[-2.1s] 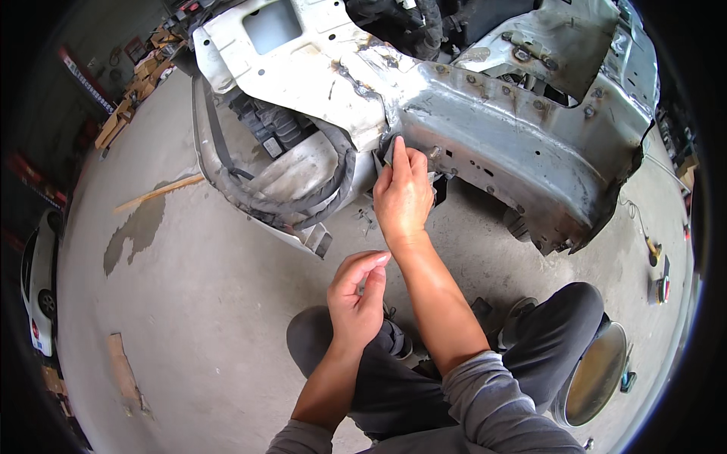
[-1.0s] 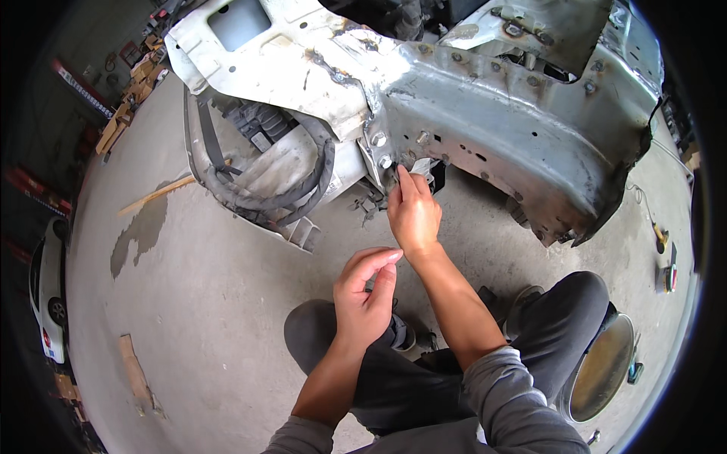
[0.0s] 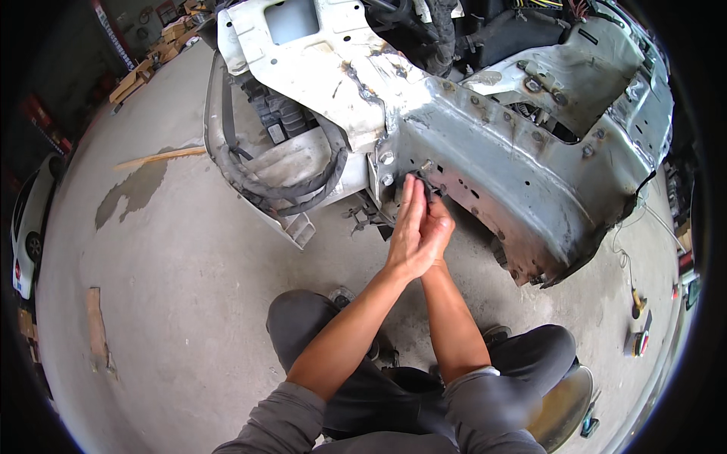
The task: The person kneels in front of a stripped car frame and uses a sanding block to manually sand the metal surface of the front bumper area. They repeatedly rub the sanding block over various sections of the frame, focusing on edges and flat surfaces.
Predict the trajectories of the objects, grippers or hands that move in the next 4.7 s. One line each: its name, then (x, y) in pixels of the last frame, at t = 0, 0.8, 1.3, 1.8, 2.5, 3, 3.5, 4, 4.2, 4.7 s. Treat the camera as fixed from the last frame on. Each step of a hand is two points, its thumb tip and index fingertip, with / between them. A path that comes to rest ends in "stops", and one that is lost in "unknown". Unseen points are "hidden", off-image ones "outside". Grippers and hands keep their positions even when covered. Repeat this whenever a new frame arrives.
dark gray folded sandpaper: (421, 185) (413, 158) (399, 163) (424, 180) (401, 123) (414, 118) (447, 169) (439, 187) (425, 197) (405, 219)
left hand: (445, 221)/(413, 180) (442, 208)/(418, 158) (437, 203)/(406, 154) (459, 233)/(435, 178) (477, 108)/(416, 123) (490, 122)/(429, 121) (502, 205)/(454, 176) (454, 199)/(427, 177) (429, 208)/(423, 193) (364, 293)/(362, 269)
right hand: (416, 202)/(419, 202) (421, 249)/(428, 234) (443, 322)/(447, 311) (448, 326)/(453, 320) (444, 328)/(449, 317) (446, 328)/(451, 317) (446, 334)/(450, 324) (447, 319)/(452, 306) (440, 267)/(451, 243) (403, 214)/(407, 214)

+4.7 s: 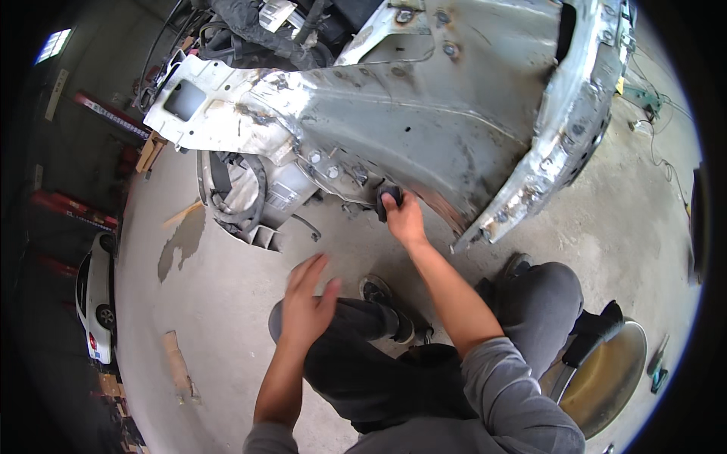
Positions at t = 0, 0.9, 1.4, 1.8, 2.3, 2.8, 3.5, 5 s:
dark gray folded sandpaper: (387, 199) (371, 186) (374, 188) (375, 183) (373, 183) (371, 183) hidden (331, 171)
left hand: (336, 282)/(327, 261) (299, 315)/(296, 307) (301, 313)/(299, 304) (303, 313)/(301, 303) (300, 315)/(299, 306) (303, 316)/(302, 307) (300, 302)/(300, 295) (471, 140)/(329, 67)
right hand: (381, 195)/(391, 193) (364, 188)/(379, 176) (380, 178)/(385, 164) (372, 177)/(384, 166) (400, 175)/(409, 163) (373, 170)/(381, 160) (386, 165)/(391, 154) (342, 181)/(329, 165)

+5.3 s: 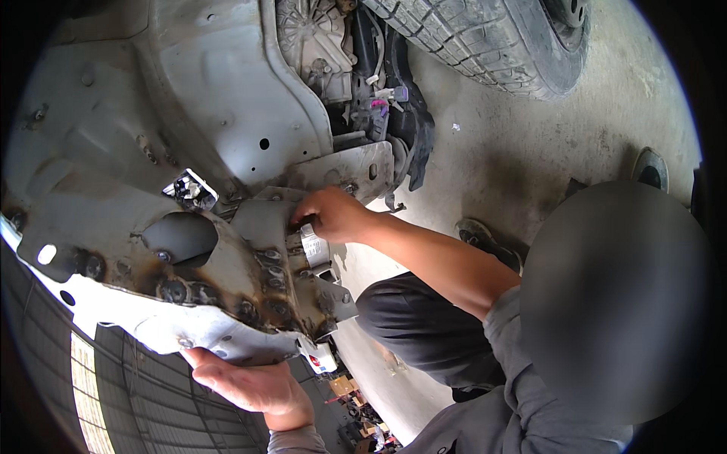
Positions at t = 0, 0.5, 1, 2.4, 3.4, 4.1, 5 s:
dark gray folded sandpaper: (303, 220) (309, 208) (299, 221) (290, 244) (300, 269) (316, 308) (305, 262)
left hand: (189, 374)/(175, 319) (181, 383)/(169, 329) (181, 377)/(174, 324) (186, 383)/(163, 340) (183, 376)/(168, 328) (182, 347)/(171, 295) (178, 355)/(168, 305)
right hand: (323, 217)/(297, 216) (327, 212)/(300, 211) (322, 219)/(299, 213) (313, 234)/(288, 237) (344, 263)/(301, 271) (364, 302)/(333, 306) (343, 259)/(308, 261)

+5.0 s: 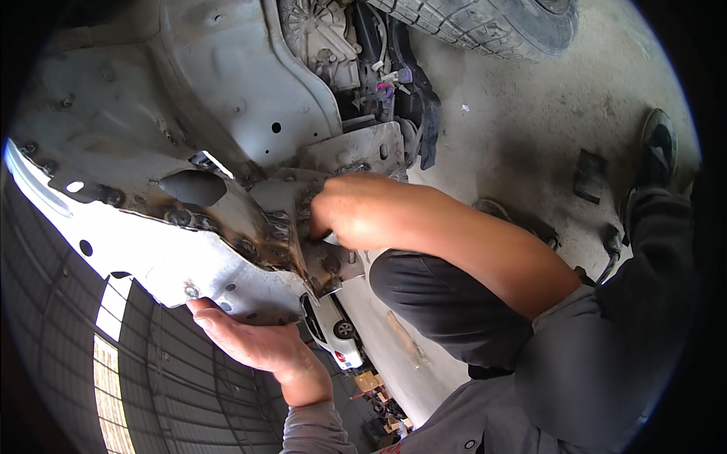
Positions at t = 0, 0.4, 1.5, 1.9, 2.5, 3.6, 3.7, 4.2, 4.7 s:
dark gray folded sandpaper: (314, 236) (307, 223) (333, 304) (291, 242) (304, 232) (301, 247) (297, 232) (309, 260) (329, 222)
left hand: (191, 319)/(187, 279) (193, 306)/(187, 270) (199, 297)/(199, 264) (194, 299)/(197, 260) (195, 313)/(192, 280) (188, 311)/(187, 276) (189, 312)/(185, 278) (189, 307)/(191, 271) (187, 318)/(184, 280)
right hand: (348, 230)/(317, 235) (306, 232)/(301, 235) (328, 304)/(325, 299) (295, 259)/(292, 264) (314, 244)/(316, 253) (306, 260)/(304, 266) (298, 245)/(302, 259) (321, 277)/(330, 286) (375, 224)/(336, 219)

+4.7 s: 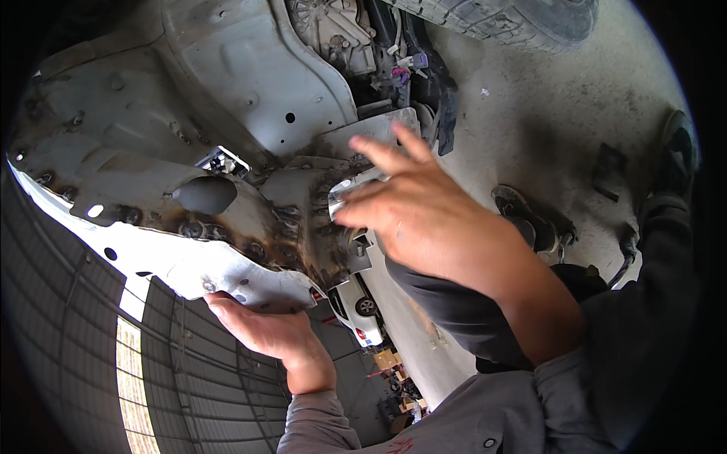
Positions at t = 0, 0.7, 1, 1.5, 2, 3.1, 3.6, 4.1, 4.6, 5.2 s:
dark gray folded sandpaper: (338, 215) (327, 275) (317, 231) (363, 178) (320, 196) (319, 207) (322, 200) (323, 191) (330, 180) (331, 177)
left hand: (205, 305)/(203, 268) (203, 306)/(201, 267) (199, 309)/(197, 268) (207, 307)/(205, 269) (204, 321)/(205, 277) (205, 326)/(205, 289) (208, 322)/(204, 291) (206, 324)/(205, 286) (209, 333)/(207, 298) (213, 334)/(215, 295)
right hand: (383, 217)/(345, 212) (357, 258)/(327, 265) (345, 225)/(324, 232) (401, 162)/(365, 169) (344, 196)/(317, 193) (344, 205)/(319, 209) (353, 199)/(323, 197) (342, 193)/(326, 183) (347, 182)/(328, 176) (341, 178)/(318, 175)

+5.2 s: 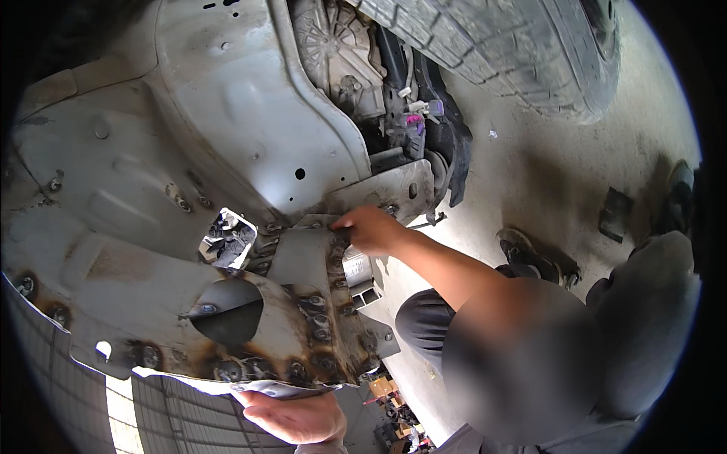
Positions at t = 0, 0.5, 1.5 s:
dark gray folded sandpaper: (341, 232) (305, 218) (343, 221)
left hand: (233, 411)/(228, 366) (242, 411)/(235, 356) (241, 409)/(242, 358)
right hand: (352, 232)/(327, 229) (317, 222)/(295, 218) (348, 224)/(330, 220)

